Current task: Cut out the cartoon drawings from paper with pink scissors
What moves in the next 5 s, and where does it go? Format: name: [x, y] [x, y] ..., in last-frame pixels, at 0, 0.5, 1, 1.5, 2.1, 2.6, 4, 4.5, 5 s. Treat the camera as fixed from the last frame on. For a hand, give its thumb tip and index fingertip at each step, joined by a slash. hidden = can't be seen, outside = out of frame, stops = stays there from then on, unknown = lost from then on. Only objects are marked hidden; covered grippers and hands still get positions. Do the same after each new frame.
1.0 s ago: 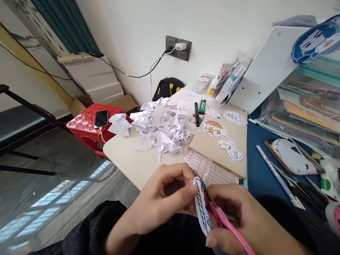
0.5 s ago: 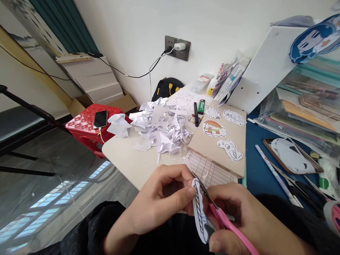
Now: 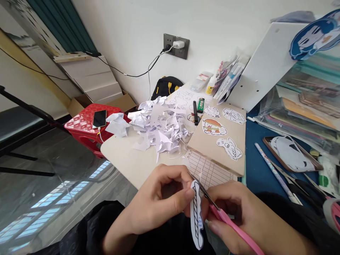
pink-handled scissors: [220, 213] [216, 205] [215, 206] [213, 205] [214, 207] [215, 208] [217, 213] stops
narrow cartoon paper cutout: [197, 214] [197, 201] [192, 198] [193, 200] [189, 203] [187, 205] [189, 212] stops
left hand: [202, 192]/[193, 202] [207, 190]/[199, 195] [203, 180]/[197, 197] [206, 181]/[194, 195] [203, 181]/[192, 194] [205, 185]/[194, 201] [202, 187]/[201, 197] [205, 189]/[196, 204] [205, 189]/[194, 206]
right hand: [212, 229]/[204, 232] [203, 216]/[203, 219] [205, 223]/[204, 219] [200, 219]/[203, 218] [199, 217]/[203, 221] [204, 223]/[203, 226] [204, 236]/[203, 219] [204, 238]/[202, 220] [204, 232]/[204, 224]

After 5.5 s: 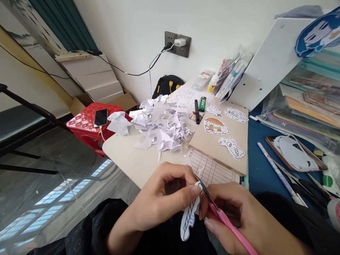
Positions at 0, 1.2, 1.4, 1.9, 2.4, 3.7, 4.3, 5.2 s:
pink-handled scissors: [217, 211] [217, 212] [218, 211] [216, 196] [209, 201] [211, 203] [213, 205] [214, 207]
narrow cartoon paper cutout: [191, 212] [183, 214] [182, 210] [194, 178] [182, 165] [183, 175] [181, 172] [182, 169]
left hand: [206, 189]/[195, 205] [206, 190]/[190, 207] [201, 184]/[190, 202] [208, 189]/[203, 176] [203, 170]/[199, 174] [207, 179]/[196, 190] [204, 178]/[199, 190] [203, 175]/[202, 184]
right hand: [208, 229]/[206, 226] [212, 227]/[208, 230] [210, 226]/[206, 229] [196, 199]/[200, 203] [195, 207]/[202, 211] [194, 216]/[199, 212] [198, 221]/[205, 217] [200, 221]/[205, 218]

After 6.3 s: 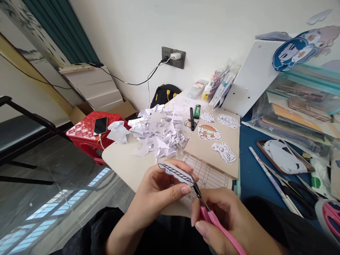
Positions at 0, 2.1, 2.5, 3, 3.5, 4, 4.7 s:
pink-handled scissors: [209, 215] hidden [212, 222] stops
left hand: [194, 188]/[193, 172] [193, 196]/[193, 184] [194, 197]/[194, 185] [193, 197]/[194, 184] [192, 198]/[193, 186] [194, 198]/[196, 186] [195, 196]/[196, 187]

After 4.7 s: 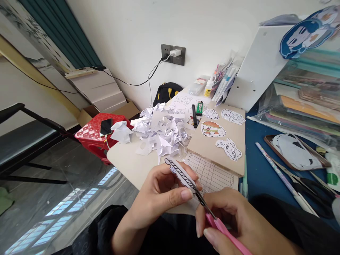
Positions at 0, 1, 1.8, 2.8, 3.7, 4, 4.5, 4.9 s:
pink-handled scissors: [215, 221] [214, 222] [212, 212] stops
narrow cartoon paper cutout: [180, 174] [180, 174] [186, 167] stops
left hand: [197, 195]/[198, 185] [194, 196]/[197, 186] [187, 180]/[175, 152] [196, 183]/[195, 158] [190, 175]/[193, 159] [190, 175]/[196, 162] stops
right hand: [212, 240]/[202, 242] [210, 239]/[200, 243] [203, 229]/[199, 233] [202, 223]/[198, 228] [206, 227]/[201, 228] [207, 226]/[202, 226] [207, 227]/[203, 227] [204, 227]/[203, 228]

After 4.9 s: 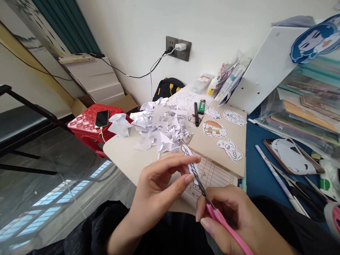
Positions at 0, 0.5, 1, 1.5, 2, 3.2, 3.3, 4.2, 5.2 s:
pink-handled scissors: [214, 210] [212, 208] [217, 212] [219, 211] [219, 213] [238, 210] [243, 210] [261, 223] [258, 222]
narrow cartoon paper cutout: [192, 164] [185, 164] [183, 175] [187, 175] [186, 178] [186, 174] [187, 174] stops
left hand: [195, 175]/[202, 161] [189, 171]/[193, 165] [193, 180]/[183, 146] [203, 180]/[198, 187] [205, 197]/[191, 192] [204, 180]/[189, 184] [205, 180]/[191, 183] [203, 185]/[191, 186] [203, 186]/[190, 186]
right hand: [204, 227]/[202, 228] [203, 227]/[202, 223] [207, 230]/[203, 222] [209, 233]/[208, 220] [208, 243]/[207, 221] [228, 235]/[227, 232] [235, 236]/[232, 235] [245, 249]/outside [251, 248]/outside

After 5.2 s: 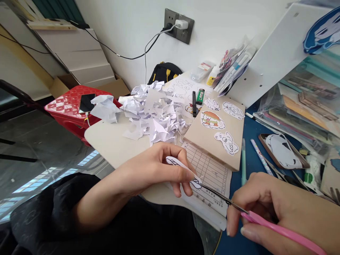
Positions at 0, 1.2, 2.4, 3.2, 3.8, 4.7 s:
pink-handled scissors: [252, 216] [254, 212] [236, 204] [219, 201] [217, 201] [215, 201]
left hand: [199, 180]/[184, 180] [199, 178]/[187, 180] [199, 168]/[185, 177] [199, 169]/[185, 178] [199, 169]/[185, 178] [196, 171]/[183, 180]
right hand: [244, 242]/[233, 250] [239, 231]/[238, 246] [224, 236]/[217, 232] [199, 221]/[199, 212] [200, 210]/[198, 211] [201, 207]/[191, 211]

